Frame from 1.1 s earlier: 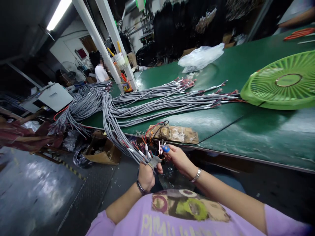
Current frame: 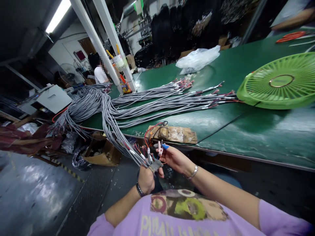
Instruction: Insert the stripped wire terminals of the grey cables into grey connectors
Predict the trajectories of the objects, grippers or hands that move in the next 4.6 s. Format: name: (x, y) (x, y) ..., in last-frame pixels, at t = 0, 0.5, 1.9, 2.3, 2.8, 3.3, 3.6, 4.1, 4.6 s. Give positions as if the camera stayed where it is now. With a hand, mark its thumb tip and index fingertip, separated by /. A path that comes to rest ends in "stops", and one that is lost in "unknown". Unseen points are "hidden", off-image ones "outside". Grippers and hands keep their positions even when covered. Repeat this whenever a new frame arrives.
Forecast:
left hand: (159, 159)/(162, 165) (161, 155)/(163, 161) (164, 167)/(166, 171) (170, 179)/(169, 169) (151, 164)/(156, 165) (157, 168)/(160, 162) (161, 166)/(163, 162) (161, 167)/(160, 164) (161, 167)/(161, 169)
right hand: (162, 145)/(159, 147) (163, 141)/(154, 149) (166, 166)/(163, 164) (160, 172)/(158, 171) (166, 166)/(165, 166) (162, 166)/(163, 168) (161, 167)/(163, 171) (160, 169)/(164, 173) (159, 164)/(162, 165)

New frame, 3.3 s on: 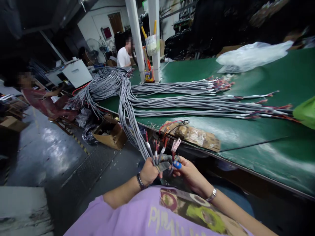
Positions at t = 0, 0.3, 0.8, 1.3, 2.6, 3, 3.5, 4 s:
bunch of grey cables: (139, 142) (140, 141) (140, 139) (141, 139) (141, 139) (141, 138) (141, 136) (141, 135)
left hand: (168, 162)/(170, 158) (172, 162)/(173, 158) (172, 162)/(170, 159) (172, 162)/(170, 164) (170, 159)/(168, 165) (169, 158)/(167, 164) (170, 159)/(166, 161) (172, 154)/(169, 158)
right hand: (174, 162)/(173, 164) (172, 163)/(172, 166) (170, 164)/(172, 169) (171, 159)/(173, 160) (172, 157)/(172, 160) (172, 157)/(173, 161) (183, 144)/(176, 150) (179, 139)/(174, 144)

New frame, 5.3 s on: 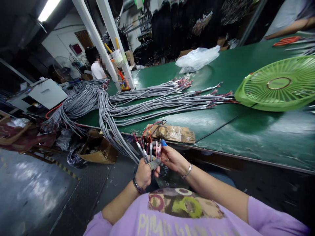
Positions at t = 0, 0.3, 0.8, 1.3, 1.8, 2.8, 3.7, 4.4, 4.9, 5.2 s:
left hand: (159, 158)/(158, 164) (160, 158)/(159, 164) (158, 162)/(157, 168) (159, 157)/(159, 163) (158, 160)/(158, 167) (158, 158)/(158, 164) (157, 158)/(157, 164) (157, 159)/(156, 165) (162, 168)/(160, 173) (158, 163)/(157, 168)
right hand: (160, 140)/(155, 145) (160, 140)/(155, 144) (161, 142)/(155, 146) (161, 140)/(156, 145) (163, 141)/(156, 146) (161, 140)/(157, 146) (162, 143)/(159, 147) (164, 142)/(158, 147) (158, 163)/(160, 166) (159, 161)/(160, 164)

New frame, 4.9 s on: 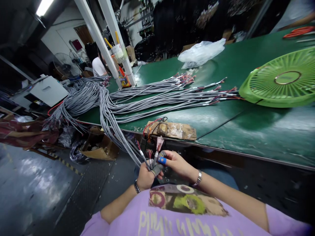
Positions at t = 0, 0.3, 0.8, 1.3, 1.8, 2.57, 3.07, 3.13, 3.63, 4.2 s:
left hand: (163, 164)/(160, 169) (158, 160)/(158, 165) (156, 155)/(155, 160) (157, 155)/(157, 161) (158, 155)/(158, 159) (157, 156)/(156, 161) (159, 154)/(158, 159) (159, 154)/(158, 159) (156, 157)/(156, 162) (158, 154)/(158, 159)
right hand: (159, 159)/(161, 163) (159, 157)/(161, 160) (163, 142)/(159, 148) (163, 138)/(158, 146) (163, 136)/(158, 143) (162, 141)/(158, 144) (162, 136)/(158, 142) (162, 136)/(158, 142) (161, 140)/(157, 143) (162, 137)/(158, 142)

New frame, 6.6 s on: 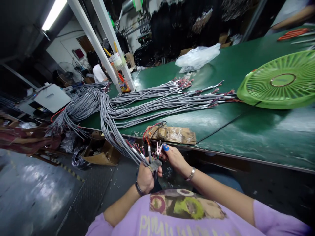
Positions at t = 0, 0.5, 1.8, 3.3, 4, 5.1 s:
left hand: (160, 159)/(159, 163) (160, 161)/(159, 164) (159, 159)/(158, 164) (155, 164)/(155, 168) (157, 157)/(157, 162) (156, 165)/(156, 169)
right hand: (162, 144)/(160, 153) (162, 140)/(158, 146) (161, 141)/(157, 147) (162, 154)/(162, 160) (162, 142)/(154, 148) (161, 155)/(164, 159)

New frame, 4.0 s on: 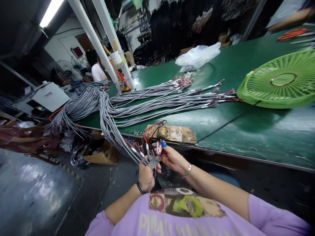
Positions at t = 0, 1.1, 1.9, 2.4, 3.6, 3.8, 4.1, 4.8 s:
bunch of grey cables: (127, 149) (125, 150) (128, 151) (128, 151) (129, 158) (129, 159) (123, 157) (126, 152)
left hand: (157, 156)/(157, 161) (156, 164)/(156, 168) (158, 156)/(158, 161) (159, 158)/(158, 164) (171, 178)/(172, 176) (173, 183)/(171, 176) (150, 165)/(158, 163) (158, 163)/(159, 166)
right hand: (162, 141)/(154, 147) (161, 155)/(164, 158) (161, 143)/(159, 148) (160, 143)/(157, 145) (169, 169)/(167, 167) (171, 169)/(169, 167) (179, 157)/(175, 158) (157, 174)/(161, 176)

